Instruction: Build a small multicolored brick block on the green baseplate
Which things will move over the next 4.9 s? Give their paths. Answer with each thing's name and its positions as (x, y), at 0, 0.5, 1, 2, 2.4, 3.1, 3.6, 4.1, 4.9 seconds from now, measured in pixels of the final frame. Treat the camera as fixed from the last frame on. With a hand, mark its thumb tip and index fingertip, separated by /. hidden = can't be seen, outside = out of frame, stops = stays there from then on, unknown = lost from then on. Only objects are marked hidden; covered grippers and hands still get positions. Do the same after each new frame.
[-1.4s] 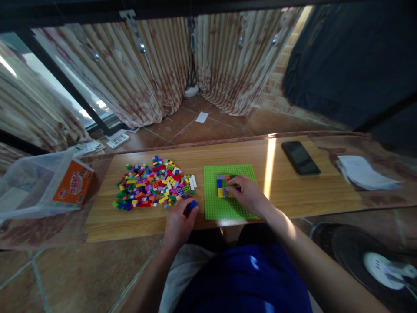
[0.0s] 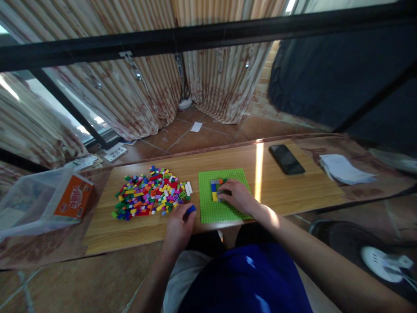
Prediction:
long blue brick: (190, 211) (220, 194) (226, 193) (224, 193) (228, 193) (227, 192) (230, 193) (229, 193) (225, 193)
left hand: (193, 211)/(195, 206) (221, 198)/(224, 193) (226, 194)/(229, 191) (226, 194)/(229, 192) (226, 191)/(228, 193) (227, 193)/(228, 193) (226, 192)/(229, 194) (227, 192)/(228, 195) (211, 190)/(213, 190)
right hand: (219, 194)/(217, 193) (250, 201)/(246, 201) (251, 200)/(245, 200) (250, 200)/(245, 198) (249, 200)/(245, 198) (249, 200)/(245, 198) (249, 200)/(245, 198) (249, 200)/(245, 198) (233, 192)/(234, 196)

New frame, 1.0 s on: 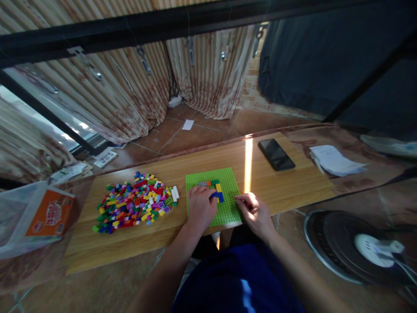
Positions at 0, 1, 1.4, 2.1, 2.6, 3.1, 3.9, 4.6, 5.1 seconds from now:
left hand: (214, 197)/(217, 194) (214, 197)/(217, 195) (214, 194)/(216, 196) (214, 196)/(216, 195) (214, 195)/(217, 197) (214, 195)/(217, 198) (198, 194)/(200, 194) (205, 196)/(209, 198) (205, 195)/(208, 198)
right hand: (239, 202)/(234, 201) (238, 202)/(234, 200) (238, 202)/(234, 200) (238, 202)/(233, 199) (237, 202)/(234, 199) (237, 202)/(233, 200) (221, 194)/(223, 198) stops

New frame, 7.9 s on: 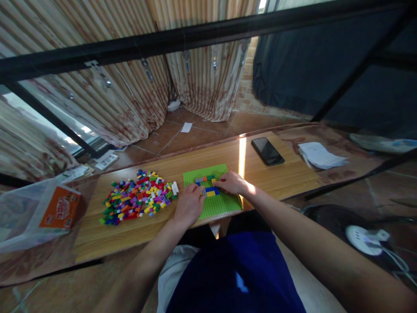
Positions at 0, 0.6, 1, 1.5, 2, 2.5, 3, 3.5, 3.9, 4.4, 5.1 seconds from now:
long white brick: (174, 188) (174, 188) (174, 188) (174, 188) (174, 188) (173, 188) (172, 188) (193, 182) (195, 181) (199, 178) (205, 177)
left hand: (204, 196)/(205, 189) (212, 203)/(210, 191) (212, 203)/(209, 191) (202, 211)/(199, 196) (190, 211)/(190, 198) (174, 194)/(175, 178) (176, 188)/(174, 174) (194, 188)/(195, 171) (193, 185)/(202, 174) (197, 180)/(204, 173) (202, 179)/(208, 175)
right hand: (214, 184)/(220, 190) (213, 188)/(218, 189) (212, 188)/(219, 190) (222, 180)/(221, 177) (206, 195)/(202, 179) (205, 191)/(204, 178) (206, 187)/(205, 178) (222, 169)/(219, 171) stops

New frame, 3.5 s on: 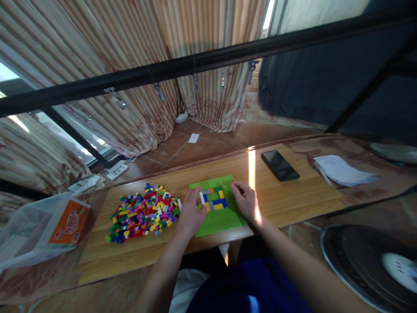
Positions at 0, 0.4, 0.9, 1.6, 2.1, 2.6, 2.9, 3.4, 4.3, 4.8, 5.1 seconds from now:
long white brick: (202, 198) (204, 196) (208, 193) (214, 193) stops
left hand: (202, 205)/(204, 187) (201, 201)/(211, 190) (206, 196)/(213, 188) (211, 195)/(217, 191) (211, 195)/(217, 190) (209, 195)/(211, 188) (209, 195)/(212, 189) (212, 194)/(215, 193) (209, 194)/(209, 189) stops
right hand: (233, 185)/(229, 187) (233, 185)/(229, 188) (232, 186)/(228, 188) (232, 186)/(229, 189) (232, 186)/(228, 189) (230, 187)/(227, 189) (220, 190)/(223, 186) stops

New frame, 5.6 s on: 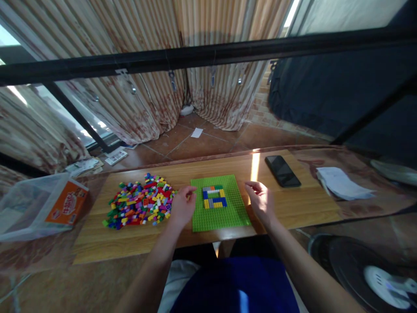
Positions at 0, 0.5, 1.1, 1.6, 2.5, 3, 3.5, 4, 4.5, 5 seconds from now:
small white brick: hidden hidden hidden hidden (176, 199) (205, 202) (209, 194) (208, 196) (208, 195) (211, 195)
left hand: (193, 195)/(196, 191) (215, 220)/(212, 203) (176, 229)/(176, 215) (101, 222)/(98, 215) (104, 217)/(107, 213) (106, 216)/(108, 214) (107, 216)/(109, 215) (108, 215)/(110, 214) (107, 215)/(109, 212) (107, 214)/(107, 211)
right hand: (244, 186)/(243, 186) (241, 198)/(239, 198) (240, 199)/(240, 199) (179, 213)/(171, 208) (179, 201)/(177, 198) (206, 208)/(207, 199) (213, 197)/(210, 190) (212, 198)/(208, 192) (212, 199)/(207, 192) (216, 194)/(215, 196)

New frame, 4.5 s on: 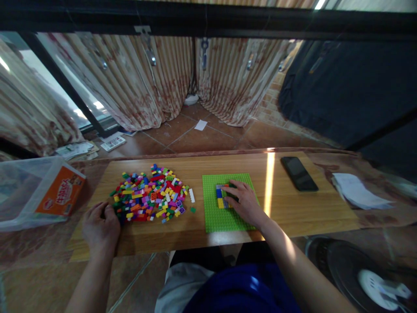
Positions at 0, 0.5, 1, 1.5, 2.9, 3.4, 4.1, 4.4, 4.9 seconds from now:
small orange brick: hidden hidden hidden hidden hidden hidden (152, 198) (167, 201) (236, 196)
right hand: (226, 197)/(220, 189) (231, 192)/(229, 194) (227, 192)/(225, 195) (227, 191)/(224, 195) (213, 174)/(211, 173) (209, 178)/(208, 175) (149, 203)/(151, 198) (165, 206)/(165, 201) (233, 200)/(231, 193)

